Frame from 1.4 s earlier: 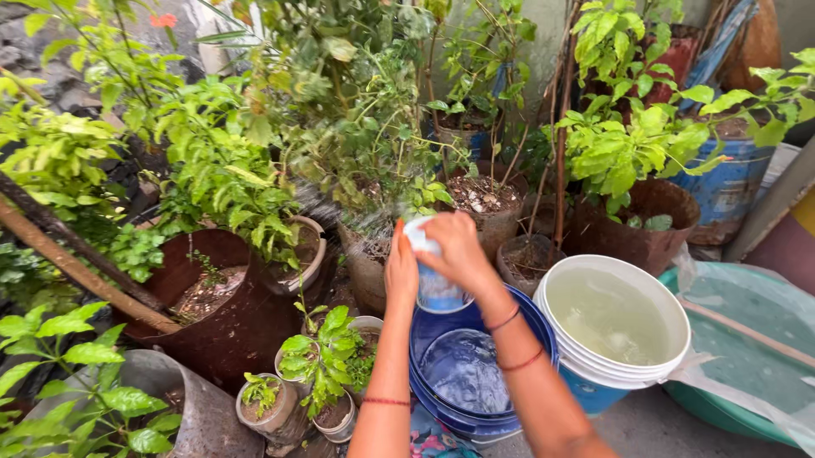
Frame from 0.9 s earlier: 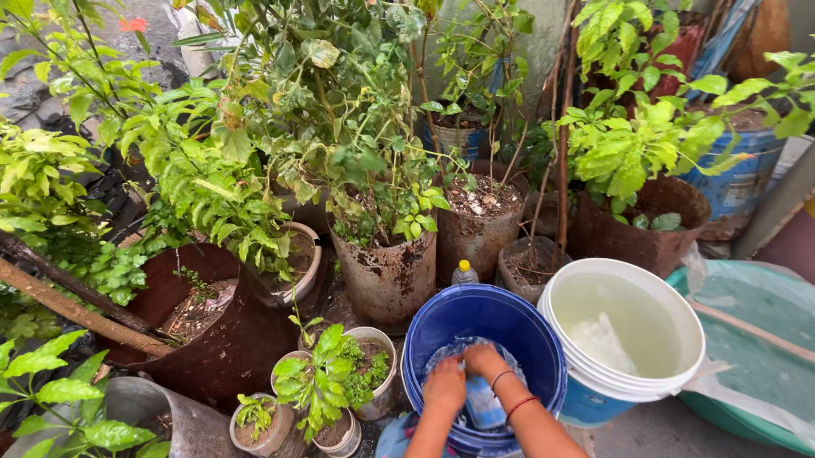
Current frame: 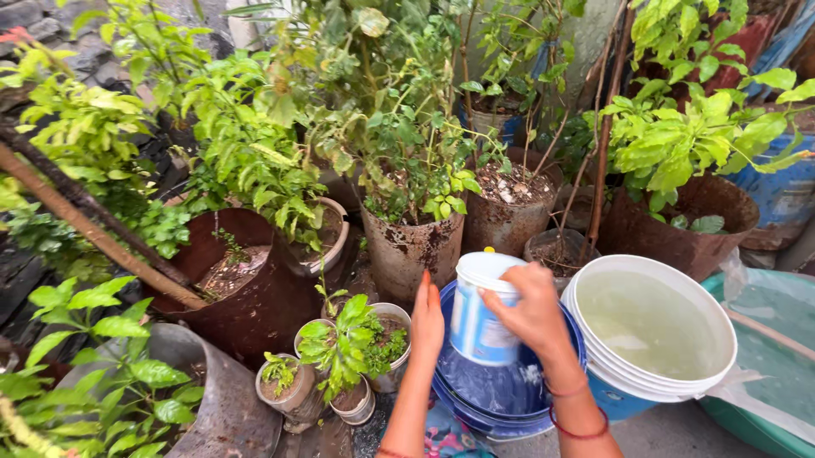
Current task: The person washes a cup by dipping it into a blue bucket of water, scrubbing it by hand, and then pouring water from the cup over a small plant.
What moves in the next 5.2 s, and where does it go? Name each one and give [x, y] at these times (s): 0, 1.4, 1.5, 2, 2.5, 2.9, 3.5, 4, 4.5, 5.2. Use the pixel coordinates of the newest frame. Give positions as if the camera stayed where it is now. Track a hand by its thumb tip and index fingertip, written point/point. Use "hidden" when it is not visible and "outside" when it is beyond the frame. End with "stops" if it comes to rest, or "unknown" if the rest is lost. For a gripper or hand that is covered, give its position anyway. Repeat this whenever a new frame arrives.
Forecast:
small white and blue plastic cup: [486, 309] [493, 369] [494, 348] [433, 280] [285, 281] [257, 269] [256, 258] [267, 248] [276, 241] [265, 239]
left hand: [432, 287]/[426, 272] [480, 344]/[471, 327] [479, 344]/[466, 318] [433, 297]/[392, 268] [316, 317]/[299, 264] [283, 301]/[275, 247] [269, 285]/[279, 233] [276, 278]/[291, 226] [295, 272]/[302, 219] [287, 269]/[291, 216]
right hand: [487, 298]/[505, 288] [479, 352]/[474, 340] [485, 343]/[479, 330] [429, 302]/[426, 290] [356, 287]/[357, 284] [339, 273]/[337, 277] [333, 270]/[331, 269] [343, 265]/[343, 264] [349, 257]/[346, 247] [343, 256]/[339, 251]

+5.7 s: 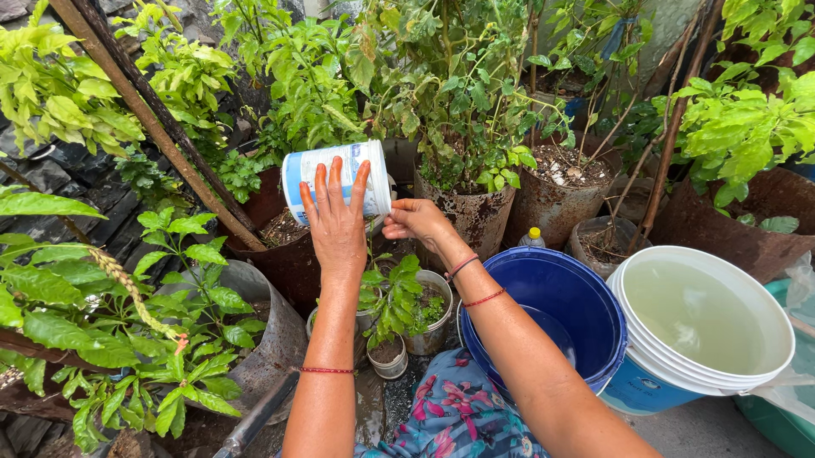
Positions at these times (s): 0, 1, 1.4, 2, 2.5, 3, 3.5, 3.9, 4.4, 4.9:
small white and blue plastic cup: [336, 182] [317, 198] [305, 212] [276, 220] [264, 220] [240, 224] [214, 236] [220, 232] [247, 209] [305, 196]
left hand: [347, 213]/[363, 161] [322, 229]/[345, 177] [315, 239]/[334, 189] [289, 250]/[304, 198] [282, 249]/[292, 197] [257, 254]/[270, 200] [232, 261]/[242, 207] [238, 260]/[249, 202] [264, 239]/[277, 185] [308, 226]/[335, 176]
right hand: [392, 214]/[387, 210] [380, 224]/[377, 225] [375, 233]/[369, 229] [344, 248]/[339, 242] [327, 242]/[318, 236] [312, 243]/[305, 241] [292, 251]/[283, 245] [294, 249]/[284, 240] [308, 241]/[301, 236] [347, 223]/[340, 216]

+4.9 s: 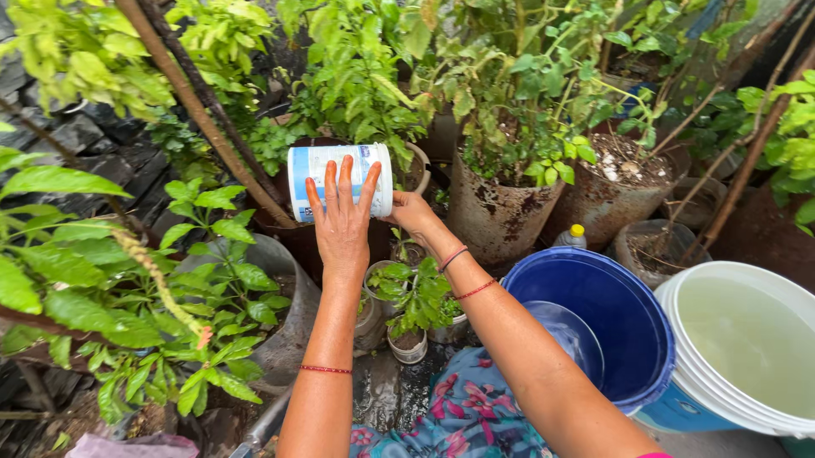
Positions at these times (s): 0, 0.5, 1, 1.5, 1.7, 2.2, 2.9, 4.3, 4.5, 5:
small white and blue plastic cup: [340, 182] [470, 219] [568, 334] [546, 365] [550, 349] [575, 298] [432, 245] [360, 191] [347, 202] [344, 230]
left hand: [340, 213]/[374, 162] [487, 255]/[486, 196] [568, 354]/[548, 302] [557, 374]/[534, 329] [557, 366]/[535, 321] [572, 315]/[542, 277] [459, 284]/[465, 229] [380, 221]/[401, 174] [373, 231]/[390, 184] [368, 260]/[391, 216]
right hand: [380, 208]/[372, 200] [500, 259]/[500, 226] [570, 335]/[560, 314] [541, 347]/[532, 338] [542, 331]/[536, 319] [559, 312]/[556, 296] [497, 240]/[494, 231] [426, 198]/[413, 193] [417, 206]/[405, 202] [418, 226]/[404, 220]

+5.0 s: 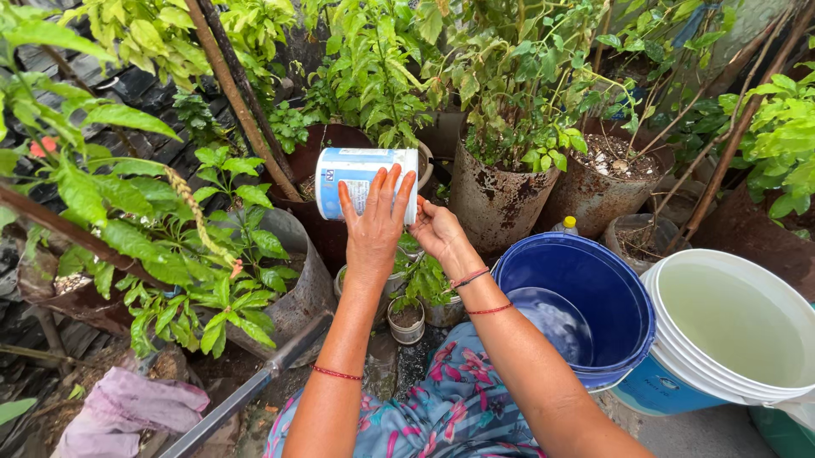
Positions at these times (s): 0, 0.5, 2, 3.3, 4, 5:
small white and blue plastic cup: [367, 184] [362, 189] [277, 200] [336, 190] [511, 223] [546, 340]
left hand: [385, 216]/[410, 171] [381, 219]/[404, 174] [313, 229]/[324, 176] [361, 219]/[382, 173] [526, 249]/[504, 196] [548, 352]/[535, 308]
right hand: [426, 202]/[413, 196] [425, 203]/[414, 199] [345, 212]/[329, 208] [382, 205]/[369, 196] [514, 241]/[520, 239] [535, 313]/[542, 306]

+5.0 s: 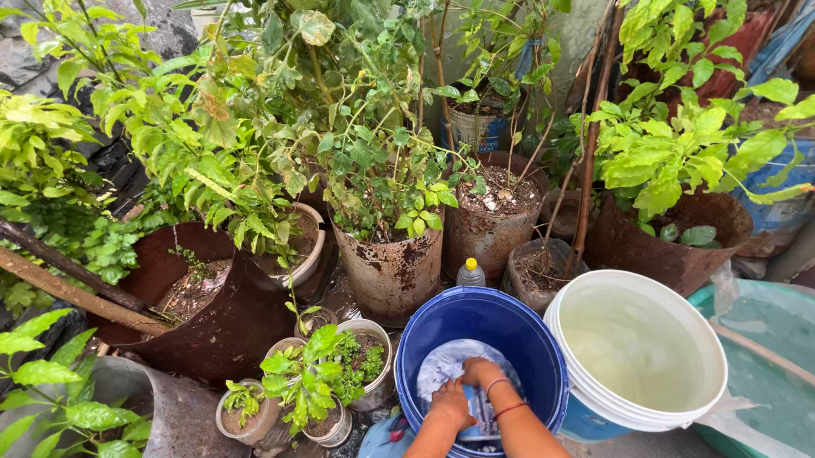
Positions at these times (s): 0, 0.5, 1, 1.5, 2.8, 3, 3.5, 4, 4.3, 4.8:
small white and blue plastic cup: [474, 407] [463, 348] [397, 290] [466, 403] [344, 322] [307, 350] [469, 405] [471, 406] [444, 339] [390, 381]
left hand: [478, 423]/[455, 372] [471, 390]/[435, 340] [430, 299]/[369, 253] [468, 425]/[446, 380] [379, 378]/[301, 340] [317, 341]/[256, 309] [464, 419]/[447, 379] [469, 416]/[446, 374] [455, 386]/[422, 340] [373, 396]/[328, 363]
right hand: [455, 381]/[462, 367] [456, 356]/[461, 347] [379, 274]/[394, 257] [452, 392]/[448, 375] [320, 346]/[353, 321] [271, 326]/[273, 308] [450, 386]/[446, 367] [449, 380]/[451, 377] [441, 355]/[441, 343] [346, 433]/[369, 417]

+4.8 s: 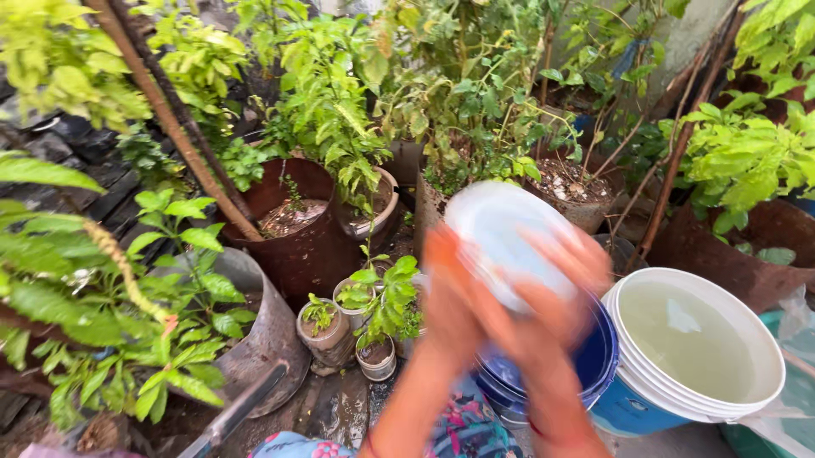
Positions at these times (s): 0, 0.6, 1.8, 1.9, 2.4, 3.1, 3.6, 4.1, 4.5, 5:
small white and blue plastic cup: [507, 252] [422, 264] [516, 366] [513, 372] [518, 365] [522, 327] [505, 308] [438, 269] [356, 216] [394, 199]
left hand: [480, 273]/[458, 234] [429, 291]/[397, 257] [516, 362]/[505, 328] [516, 368]/[506, 338] [521, 363]/[507, 326] [560, 338]/[541, 285] [511, 321]/[498, 275] [448, 304]/[431, 270] [375, 226]/[345, 187] [408, 246]/[392, 212]
right hand: [471, 276]/[493, 265] [407, 301]/[418, 289] [504, 347]/[499, 332] [505, 349]/[497, 336] [506, 338]/[504, 329] [538, 305]/[534, 307] [500, 305]/[501, 291] [425, 308]/[452, 296] [349, 219]/[348, 193] [388, 247]/[397, 221]

